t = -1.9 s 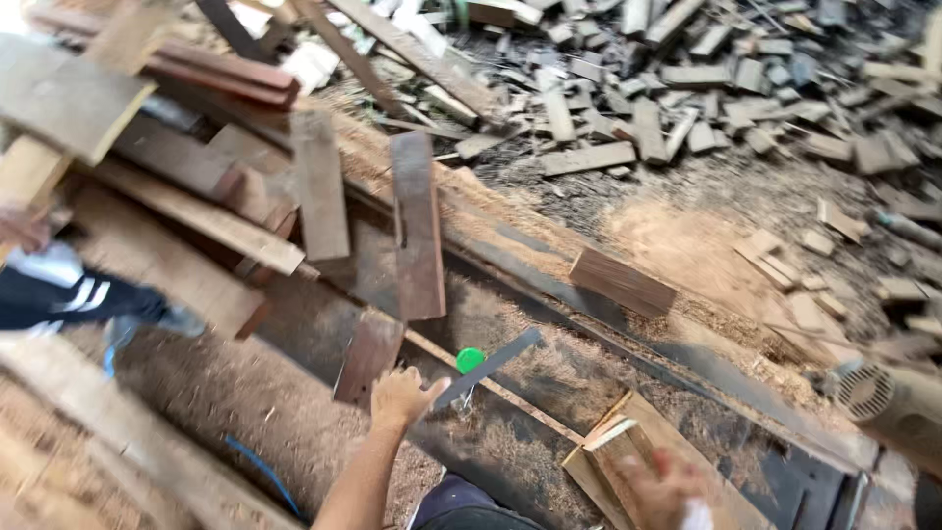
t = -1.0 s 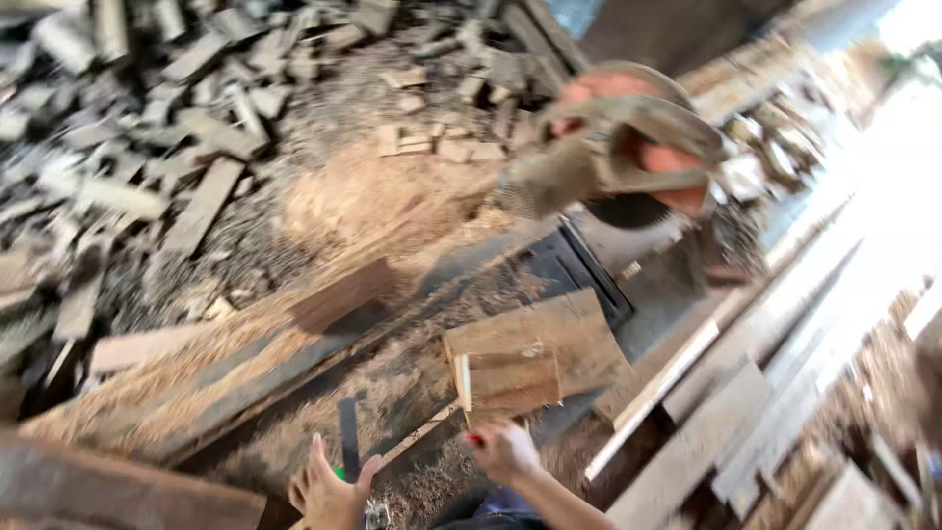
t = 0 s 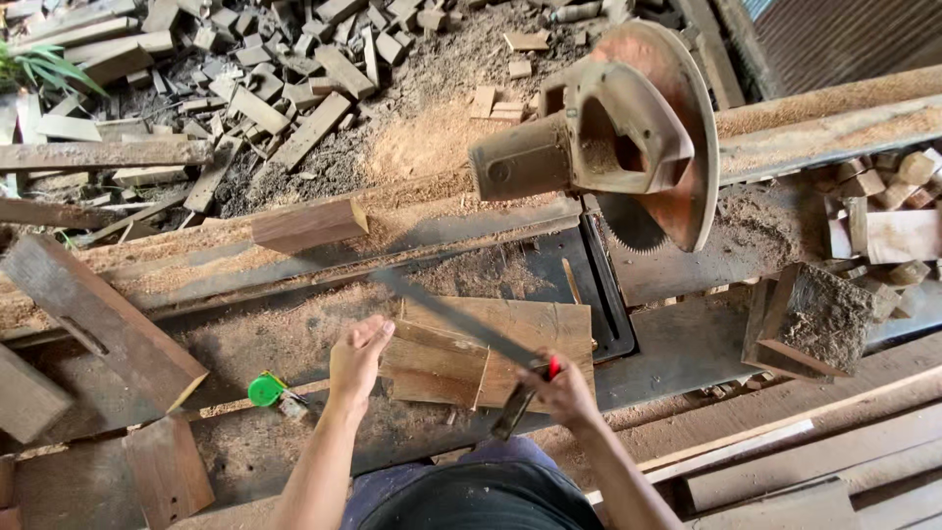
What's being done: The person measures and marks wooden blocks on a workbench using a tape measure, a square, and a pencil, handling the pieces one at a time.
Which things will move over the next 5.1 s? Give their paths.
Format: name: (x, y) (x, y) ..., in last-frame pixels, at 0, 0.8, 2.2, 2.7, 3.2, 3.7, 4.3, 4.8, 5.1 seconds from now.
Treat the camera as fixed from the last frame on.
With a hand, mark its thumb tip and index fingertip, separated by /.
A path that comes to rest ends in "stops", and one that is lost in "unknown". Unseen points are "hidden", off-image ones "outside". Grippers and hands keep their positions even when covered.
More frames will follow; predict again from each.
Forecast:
green and yellow tape measure: (265, 390) (265, 390) hidden (343, 374) (426, 368) (429, 357) (486, 346) stops
metal try square: (471, 328) (504, 299) stops
red pencil with white end: (552, 368) (479, 367) (511, 394) (395, 412) (436, 369) (435, 355) (503, 343) (509, 345) (512, 344)
small brown wooden block: (434, 358) (427, 342) (426, 332) stops
left hand: (387, 331)/(376, 329) (411, 323)/(388, 341) (270, 348)/(254, 360) (333, 383)/(326, 357) (347, 343)/(357, 338) (369, 337)/(369, 327) (374, 330)/(372, 330) (377, 318)/(369, 323) (377, 316)/(369, 322)
right hand: (521, 374)/(526, 374) (465, 384)/(492, 331) (485, 388)/(500, 406) (358, 429)/(379, 396) (399, 378)/(410, 356) (408, 362)/(418, 336) (474, 354)/(484, 335) stops

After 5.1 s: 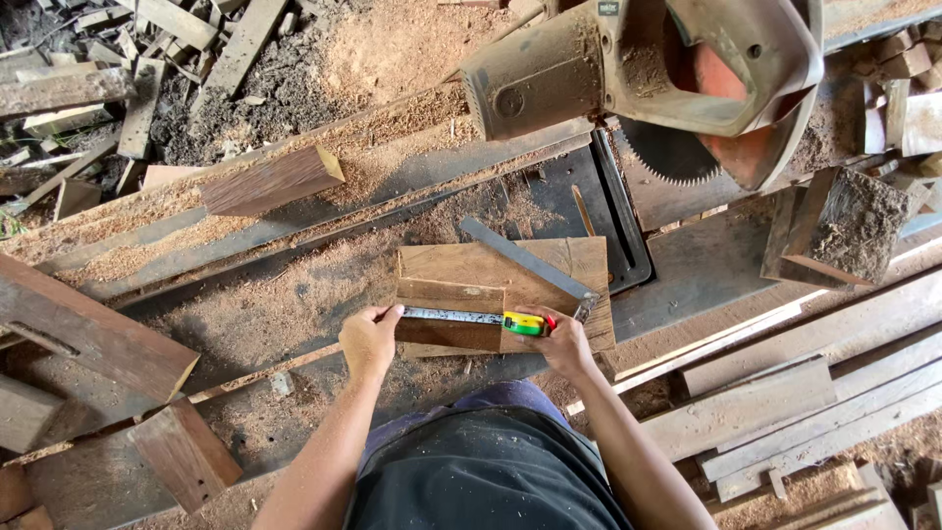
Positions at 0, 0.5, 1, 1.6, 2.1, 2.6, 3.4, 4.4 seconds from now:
green and yellow tape measure: (524, 324) (535, 318) (535, 325) (520, 327) (519, 323) (508, 328) (533, 355) (535, 339)
red pencil with white end: (551, 322) (560, 318) (561, 327) (549, 329) (584, 287) (489, 335) (545, 323) (541, 303)
left hand: (398, 308)/(390, 313) (428, 312)/(405, 275) (455, 310)/(442, 275) (495, 321)/(440, 277) (494, 320)/(436, 275) (493, 326)/(437, 278) (491, 320)/(440, 280) (489, 319)/(437, 278)
right hand: (516, 339)/(518, 311) (527, 333)/(534, 305) (531, 344)/(537, 315) (524, 340)/(527, 311) (566, 297)/(614, 262) (473, 336)/(497, 322) (506, 324)/(509, 312) (500, 315)/(506, 312)

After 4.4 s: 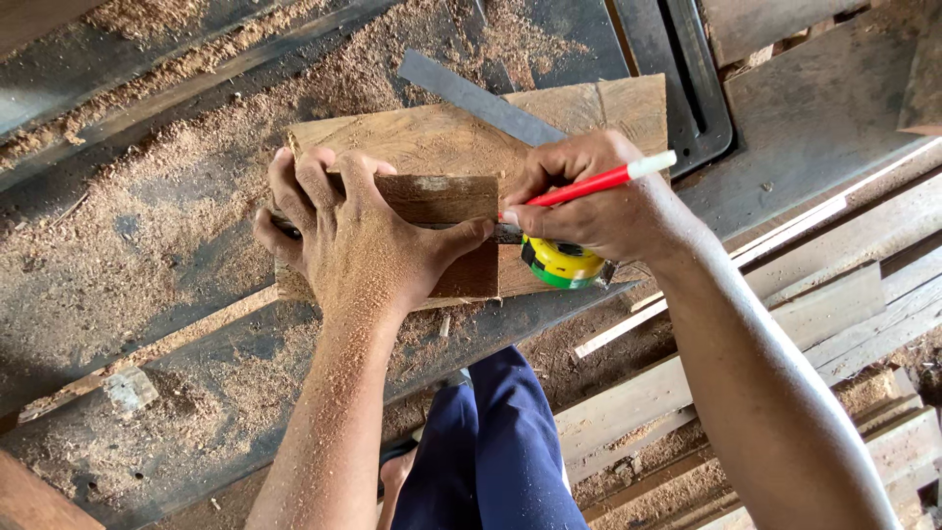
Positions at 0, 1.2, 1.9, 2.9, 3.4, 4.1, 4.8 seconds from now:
green and yellow tape measure: (562, 261) (563, 257) (467, 309) (168, 322) stops
metal try square: (497, 112) (497, 112) (497, 112) (627, 200) (473, 163) (470, 141) (463, 140)
red pencil with white end: (592, 184) (584, 178) (548, 403) (660, 367) (496, 411) (535, 371) (555, 368)
left hand: (485, 234)/(373, 167) (484, 233)/(374, 165) (449, 326)/(447, 257) (560, 405)/(496, 334) (506, 291)/(492, 198) (483, 355)/(503, 205) (467, 346)/(499, 207)
right hand: (510, 220)/(519, 213) (504, 221)/(521, 219) (506, 318)/(515, 303) (613, 310)/(638, 318) (447, 356)/(493, 373) (477, 309)/(504, 330) (492, 307)/(497, 306)

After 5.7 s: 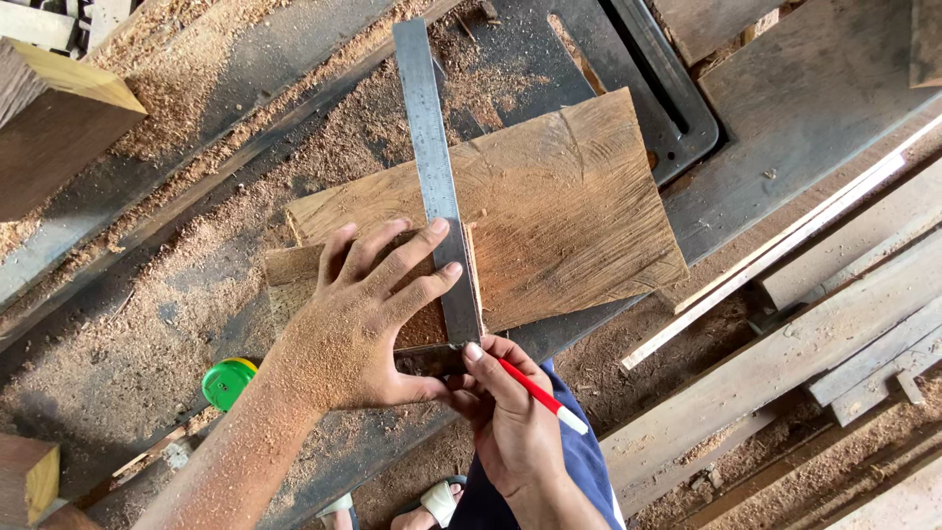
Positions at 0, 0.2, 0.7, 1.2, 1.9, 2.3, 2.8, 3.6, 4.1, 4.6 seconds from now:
metal try square: (439, 199) (439, 201) (439, 205) (432, 217) (429, 220) (430, 219) (421, 209) (426, 430) (583, 207) (525, 183)
red pencil with white end: (537, 392) (538, 392) (543, 386) (544, 282) (534, 250) (538, 283) (646, 463) (620, 489) (672, 278) (579, 254)
small brown wooden block: (372, 291) (372, 291) (372, 291) (372, 291) (372, 291) (372, 291) (372, 291) (372, 291) (371, 324) (83, 357)
left hand: (445, 389)/(452, 271) (440, 391)/(452, 273) (433, 388)/(448, 277) (423, 395)/(430, 287) (422, 390)/(427, 290) (419, 388)/(431, 286) (427, 401)/(433, 278) outside (329, 380)/(360, 256) (211, 379)/(70, 372)
right hand: (475, 347)/(473, 343) (473, 348)/(475, 344) (482, 343)/(478, 349) (489, 253)/(493, 245) (472, 237)/(482, 240) (474, 266)/(491, 285) (583, 399)/(559, 393) (541, 515)/(580, 482) (634, 278)/(656, 278) (556, 253)/(583, 244)

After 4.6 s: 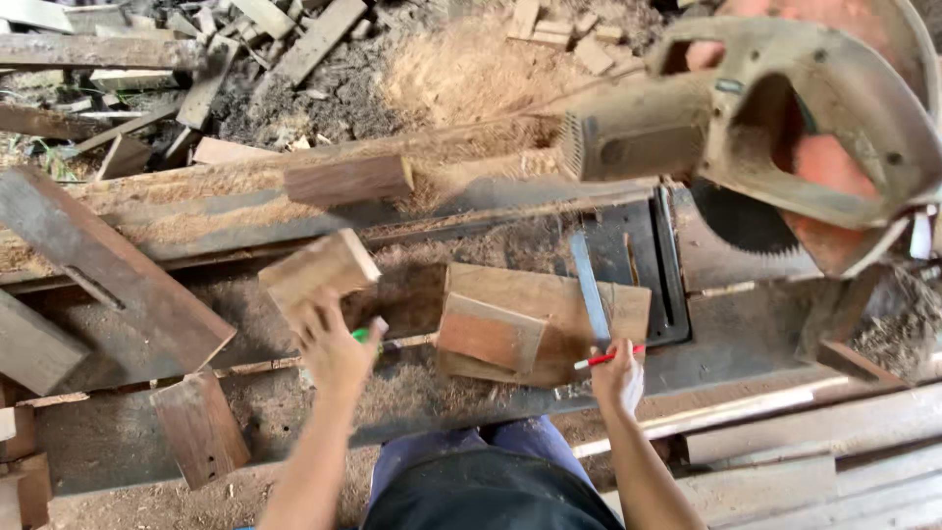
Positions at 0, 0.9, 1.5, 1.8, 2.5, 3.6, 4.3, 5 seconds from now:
green and yellow tape measure: (361, 337) (518, 367) (517, 362) (551, 359) (556, 358) (521, 353) (558, 356) (508, 355)
red pencil with white end: (606, 358) (543, 381) (546, 378) (591, 378) (589, 373) (545, 371) (583, 375) (532, 377)
left hand: (384, 327)/(326, 288) (434, 346)/(420, 330) (455, 323)/(445, 319) (456, 318)/(444, 323) (471, 322)/(462, 293) (457, 325)/(475, 310) (450, 323)/(450, 309) (457, 337)/(451, 325)
right hand: (593, 350)/(611, 353) (513, 388)/(510, 355) (540, 359)/(527, 347) (572, 373)/(574, 355) (572, 376)/(573, 353) (528, 365)/(532, 342) (570, 369)/(574, 345) (526, 364)/(525, 344)

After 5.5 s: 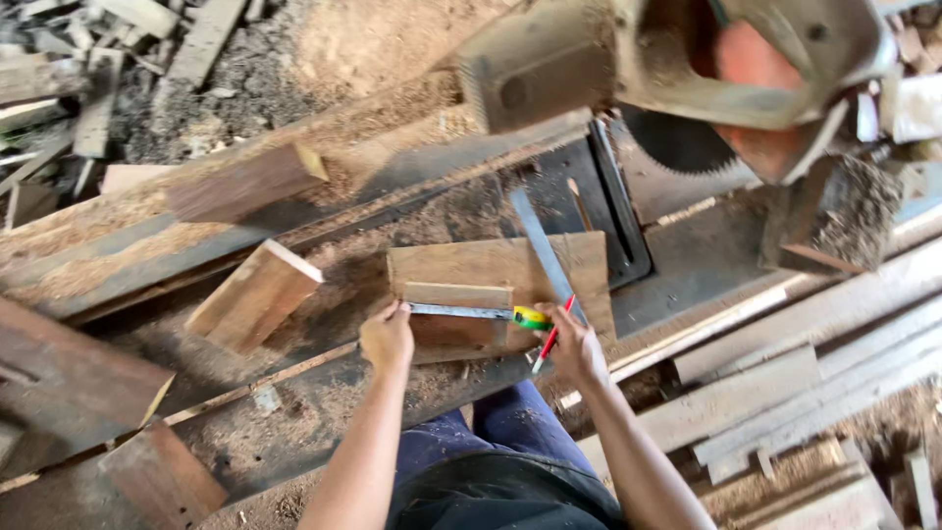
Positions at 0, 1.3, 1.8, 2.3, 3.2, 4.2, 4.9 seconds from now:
green and yellow tape measure: (530, 318) (518, 334) (539, 316) (540, 314) (531, 311) (543, 313) (546, 313)
red pencil with white end: (552, 336) (543, 348) (561, 332) (566, 328) (558, 325) (566, 275) (551, 255)
left hand: (406, 308)/(398, 302) (431, 309)/(409, 274) (431, 301)/(414, 294) (423, 301)/(403, 289) (469, 321)/(493, 298) (476, 367)/(508, 310) (479, 361)/(509, 305)
right hand: (539, 331)/(540, 307) (527, 346)/(526, 321) (547, 328)/(546, 305) (553, 322)/(546, 304) (535, 327)/(535, 298) (520, 295)/(521, 288) (523, 297)/(530, 295)

